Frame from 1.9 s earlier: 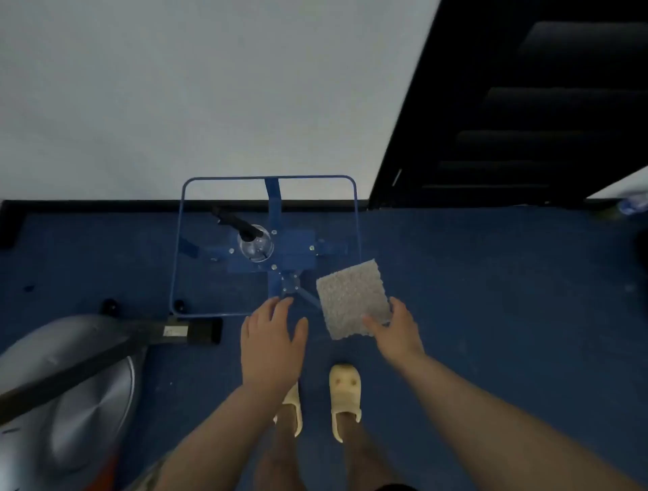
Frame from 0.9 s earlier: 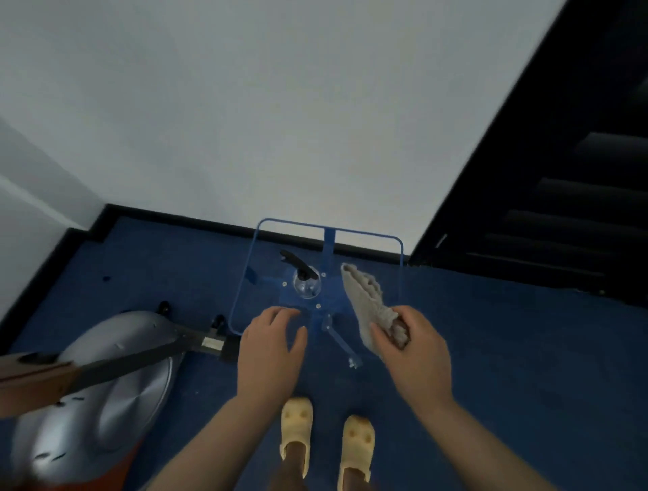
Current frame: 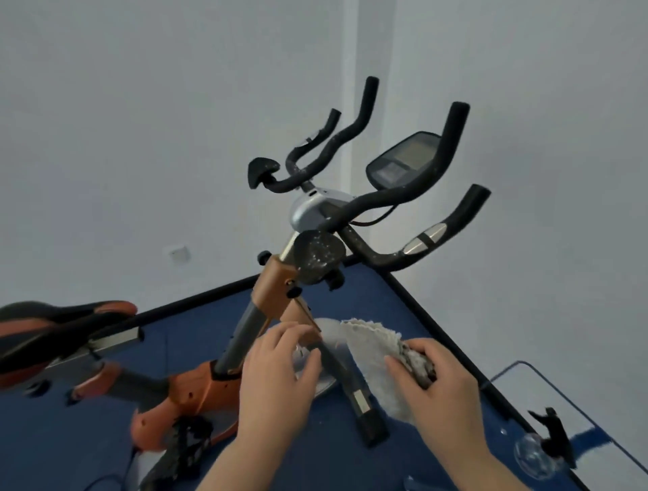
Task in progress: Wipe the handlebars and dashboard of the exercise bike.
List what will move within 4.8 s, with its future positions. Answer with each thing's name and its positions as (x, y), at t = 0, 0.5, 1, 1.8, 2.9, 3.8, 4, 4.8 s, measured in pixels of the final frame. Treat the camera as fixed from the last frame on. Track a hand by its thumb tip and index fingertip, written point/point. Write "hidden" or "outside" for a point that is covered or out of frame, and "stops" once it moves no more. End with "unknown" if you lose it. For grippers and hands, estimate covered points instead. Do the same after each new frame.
gray cleaning cloth: (385, 362) (370, 286) (323, 248) (317, 243) (319, 245) (312, 248) (307, 260) (337, 246)
left hand: (317, 352)/(319, 331) (281, 266)/(289, 249) (298, 243)/(308, 229) (297, 242)/(305, 230) (291, 248)/(301, 233) (283, 251)/(295, 239) (289, 247)/(298, 234) (303, 246)/(313, 230)
right hand: (386, 364)/(398, 361) (375, 279)/(379, 282) (312, 243)/(329, 253) (308, 246)/(315, 246) (307, 261)/(314, 255) (307, 249)/(317, 241) (296, 265)/(305, 262) (327, 247)/(338, 236)

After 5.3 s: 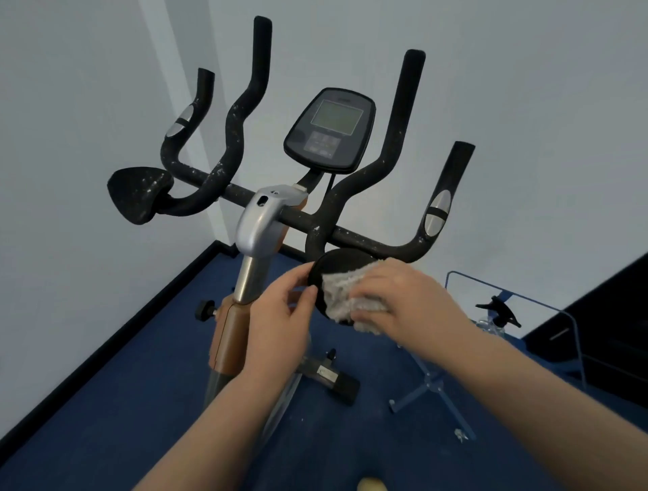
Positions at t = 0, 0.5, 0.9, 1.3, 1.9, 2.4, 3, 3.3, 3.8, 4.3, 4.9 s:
gray cleaning cloth: (350, 294) (396, 284) (409, 232) (391, 255) (352, 234) (349, 234) (380, 245) (411, 237) (440, 180) (450, 152) (448, 168)
left hand: (313, 290)/(323, 263) (325, 283)/(321, 258) (362, 272)/(343, 240) (357, 267)/(346, 243) (372, 283)/(374, 257) (363, 282)/(370, 260) (367, 274)/(375, 257) (376, 255)/(379, 241) (430, 236)/(407, 230) (439, 234)/(409, 244) (441, 234)/(410, 245)
right hand: (345, 310)/(343, 292) (378, 285)/(377, 276) (394, 239)/(400, 223) (385, 244)/(374, 236) (363, 247)/(340, 220) (348, 237)/(334, 218) (407, 264)/(381, 249) (427, 257)/(403, 238) (459, 194)/(443, 173) (464, 155)/(445, 136) (459, 190)/(443, 168)

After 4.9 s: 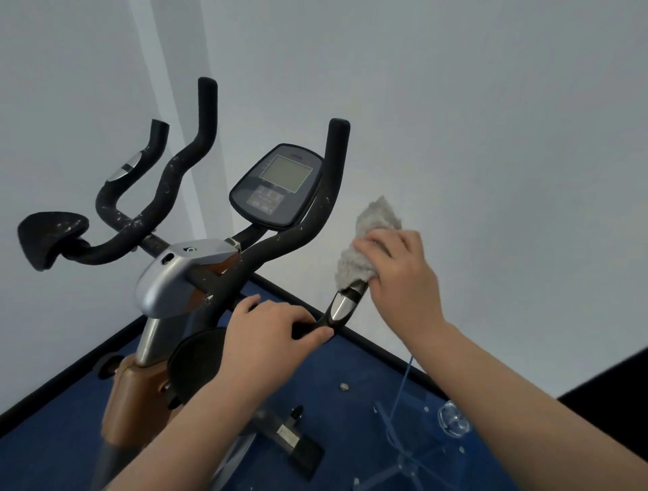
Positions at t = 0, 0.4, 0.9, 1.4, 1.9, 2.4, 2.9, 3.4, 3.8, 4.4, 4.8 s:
gray cleaning cloth: (366, 243) (350, 264) (293, 325) (264, 324) (175, 314) (186, 309) (199, 293) (247, 253) (266, 238) (311, 231) (324, 225)
left hand: (335, 323)/(315, 326) (291, 324)/(303, 321) (214, 356)/(184, 328) (202, 353)/(183, 331) (206, 353)/(178, 343) (208, 348)/(179, 348) (207, 342)/(201, 341) (233, 308)/(221, 294) (240, 292)/(234, 258) (257, 287)/(247, 247) (276, 258)/(271, 225)
right hand: (376, 269)/(360, 242) (330, 286)/(341, 270) (293, 329)/(289, 321) (257, 315)/(246, 302) (177, 322)/(177, 315) (199, 312)/(189, 320) (220, 299)/(203, 309) (264, 267)/(244, 262) (276, 257)/(254, 243) (318, 218)/(307, 221) (329, 208)/(314, 205)

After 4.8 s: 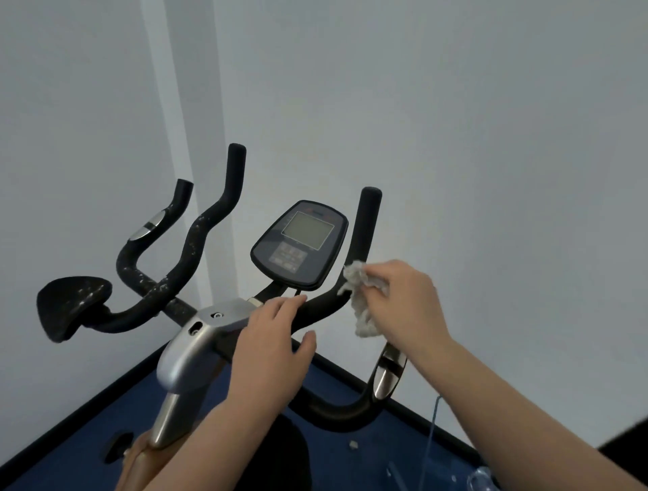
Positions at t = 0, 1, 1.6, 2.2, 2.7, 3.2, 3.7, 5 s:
gray cleaning cloth: (361, 296) (373, 209) (338, 242) (300, 304) (287, 312) (258, 355) (300, 383) (223, 352)
left hand: (311, 330)/(305, 294) (315, 333)/(311, 293) (286, 330)/(282, 301) (265, 395)/(245, 378) (201, 413)/(226, 397) (184, 433)/(223, 419) (198, 427)/(217, 419) (229, 408)/(231, 390)
right hand: (366, 279)/(351, 275) (389, 194)/(381, 202) (360, 254)/(340, 233) (309, 319)/(289, 303) (297, 322)/(281, 312) (259, 343)/(242, 329) (295, 372)/(300, 378) (214, 355)/(215, 333)

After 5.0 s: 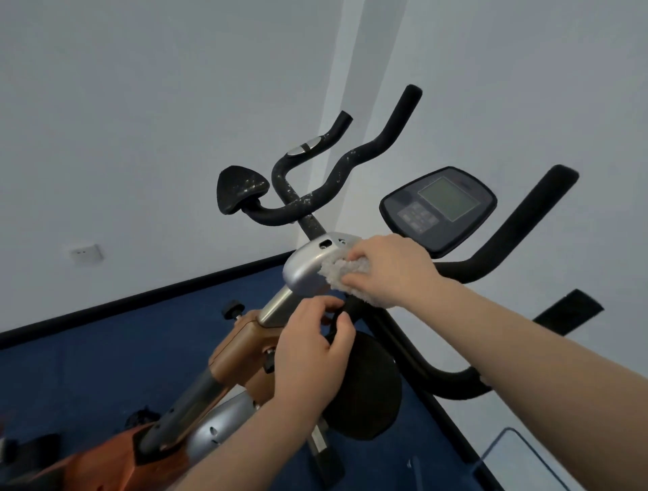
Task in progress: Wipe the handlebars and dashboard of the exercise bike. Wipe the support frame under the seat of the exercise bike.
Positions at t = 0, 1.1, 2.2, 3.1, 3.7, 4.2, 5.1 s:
gray cleaning cloth: (344, 273) (369, 325) outside hidden hidden hidden outside
left hand: (347, 317)/(349, 304) (315, 320)/(339, 322) (238, 488)/(246, 477) unknown
right hand: (338, 271)/(342, 255) (367, 313)/(364, 312) outside/(348, 489) unknown

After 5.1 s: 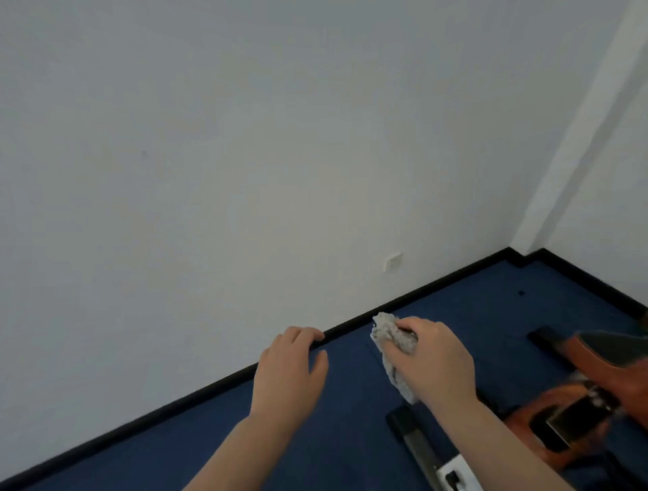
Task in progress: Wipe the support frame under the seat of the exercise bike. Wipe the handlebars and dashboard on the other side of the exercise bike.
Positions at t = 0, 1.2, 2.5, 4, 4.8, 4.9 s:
gray cleaning cloth: (393, 348) (494, 226) outside outside outside outside
left hand: (322, 347)/(325, 332) (458, 199)/(467, 196) outside outside outside outside
right hand: (377, 334)/(389, 330) (494, 208)/(514, 217) outside outside outside outside

